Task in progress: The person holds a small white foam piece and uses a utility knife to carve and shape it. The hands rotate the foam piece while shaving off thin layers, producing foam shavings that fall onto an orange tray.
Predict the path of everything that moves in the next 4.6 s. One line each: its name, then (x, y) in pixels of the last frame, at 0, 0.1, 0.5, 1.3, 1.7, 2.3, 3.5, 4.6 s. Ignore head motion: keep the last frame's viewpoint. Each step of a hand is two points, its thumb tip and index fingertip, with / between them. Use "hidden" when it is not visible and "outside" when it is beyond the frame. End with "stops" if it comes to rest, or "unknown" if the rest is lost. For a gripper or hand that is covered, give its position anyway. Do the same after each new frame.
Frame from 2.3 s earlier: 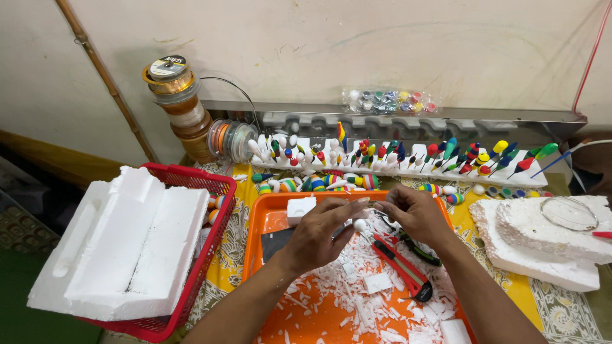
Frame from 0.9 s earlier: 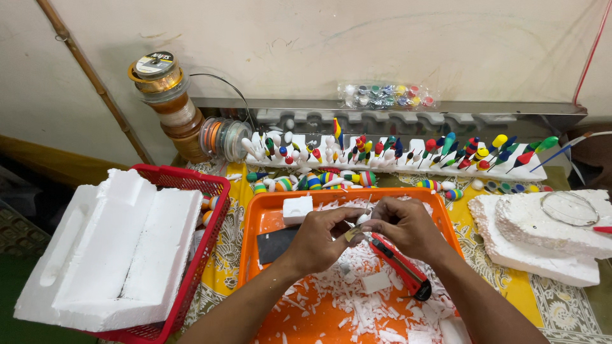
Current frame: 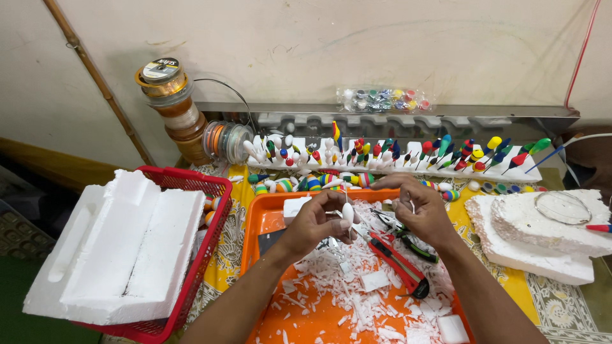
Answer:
small white foam float on a thin stick: (348, 213) (347, 213) (344, 210) (345, 200) (356, 215) (353, 213) (354, 216) (354, 219)
small dark piece of sandpaper: (390, 205) (386, 207) (367, 207) (371, 193) (372, 196) (367, 198) (355, 226) (352, 227)
left hand: (349, 224)/(349, 205) (347, 220)/(348, 205) (343, 211)/(341, 201) (338, 204)/(332, 191) (353, 227)/(359, 207) (352, 224)/(357, 206) (358, 232)/(360, 205) (354, 232)/(355, 213)
right hand: (388, 200)/(411, 214) (387, 201)/(415, 213) (368, 213)/(373, 218) (368, 205)/(367, 194) (367, 204)/(362, 198) (367, 207)/(366, 204) (359, 225)/(362, 223) (353, 227)/(362, 234)

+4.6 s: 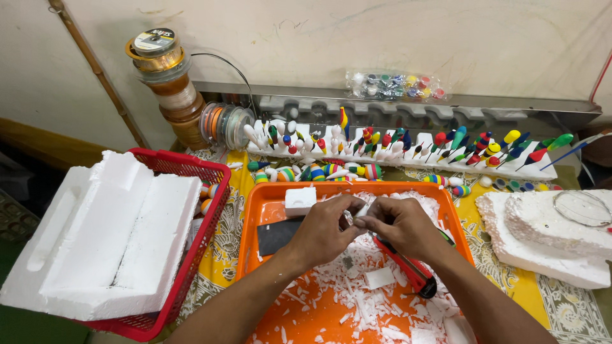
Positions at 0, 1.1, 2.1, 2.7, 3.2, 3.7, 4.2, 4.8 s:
small dark piece of sandpaper: (359, 222) hidden (374, 208) (381, 201) (371, 214) (371, 219) (365, 223) (381, 208)
right hand: (360, 221)/(369, 229) (365, 216)/(374, 224) (375, 212)/(381, 219) (383, 201)/(390, 210) (373, 210)/(381, 215) (370, 216)/(379, 220) (365, 217)/(376, 223) (382, 209)/(394, 214)

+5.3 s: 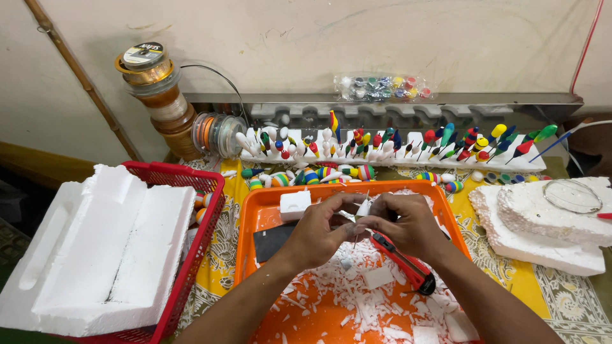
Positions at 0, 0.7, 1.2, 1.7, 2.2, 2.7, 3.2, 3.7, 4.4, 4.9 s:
small dark piece of sandpaper: (361, 222) (365, 216) (363, 226) (359, 221) (367, 218) (360, 217) (359, 221) (364, 212) (358, 224) (371, 208)
left hand: (361, 227)/(366, 200) (362, 227)/(368, 204) (360, 227)/(368, 207) (360, 228)/(363, 204) (361, 232)/(366, 213) (362, 225)/(364, 204) (358, 227)/(360, 204) (360, 225)/(359, 200) (362, 230)/(363, 206) (360, 231)/(366, 207)
right hand: (357, 220)/(373, 221) (364, 213)/(377, 217) (361, 221)/(377, 223) (363, 217)/(375, 220) (367, 213)/(379, 217) (362, 216)/(372, 219) (361, 218)/(373, 221) (367, 212)/(375, 216) (358, 223)/(373, 225) (372, 207)/(382, 212)

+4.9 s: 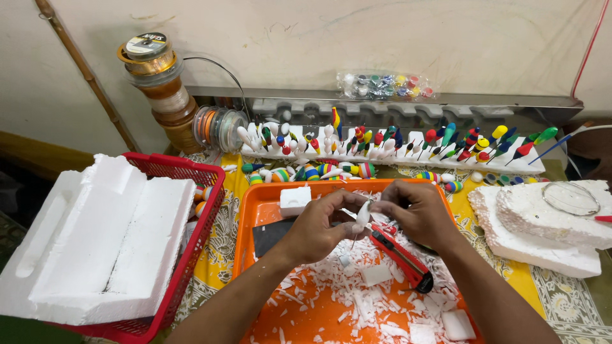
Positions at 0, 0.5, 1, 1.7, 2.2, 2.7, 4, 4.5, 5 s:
small dark piece of sandpaper: (372, 205) (365, 219) (374, 206) (374, 206) (369, 215) (365, 215) (361, 219) (366, 217) (368, 216)
right hand: (372, 204)/(383, 209) (367, 217)/(378, 219) (376, 203)/(387, 207) (374, 206)/(385, 211) (361, 221)/(377, 225) (362, 215)/(372, 224) stops

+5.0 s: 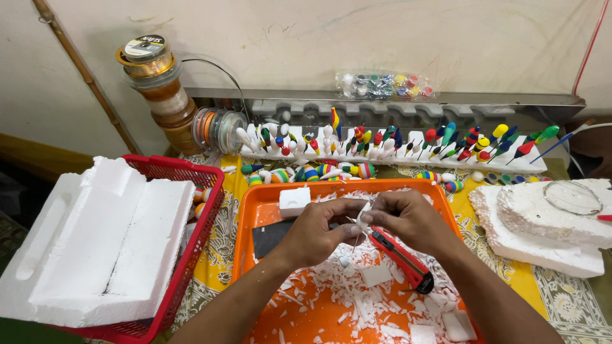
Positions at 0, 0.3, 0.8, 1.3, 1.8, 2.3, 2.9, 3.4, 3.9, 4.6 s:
small white foam float on a thin stick: (364, 215) (363, 212) (353, 207) (343, 198) (352, 207) (352, 206) (352, 207) (353, 215) stops
small dark piece of sandpaper: (366, 217) (363, 225) (377, 190) (356, 224) (366, 205) (365, 201) (361, 206) (358, 217) (355, 219) (355, 229)
left hand: (359, 228)/(369, 208) (356, 227)/(367, 207) (353, 226)/(355, 199) (350, 212)/(344, 191) (346, 212)/(351, 195) (351, 219)/(360, 196) (349, 212)/(357, 195) (352, 215)/(357, 208) stops
right hand: (360, 215)/(370, 226) (360, 222)/(373, 231) (378, 190)/(380, 193) (355, 226)/(358, 231) (367, 206)/(368, 209) (366, 205)/(373, 210) (362, 207)/(367, 212) (358, 214)/(368, 220) (355, 218)/(366, 224) (356, 227)/(368, 226)

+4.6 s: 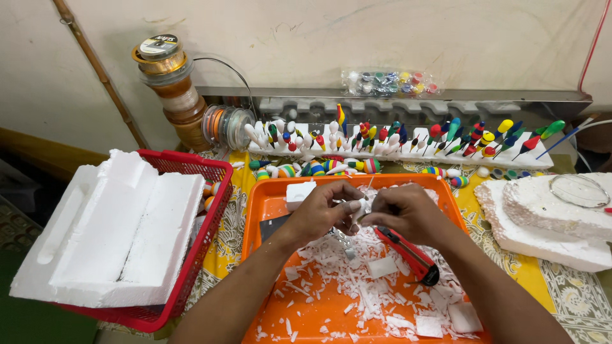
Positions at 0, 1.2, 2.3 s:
small dark piece of sandpaper: (361, 221) (356, 222) (372, 206)
right hand: (362, 218)/(374, 218) (357, 219)/(372, 218) (374, 206)/(388, 209)

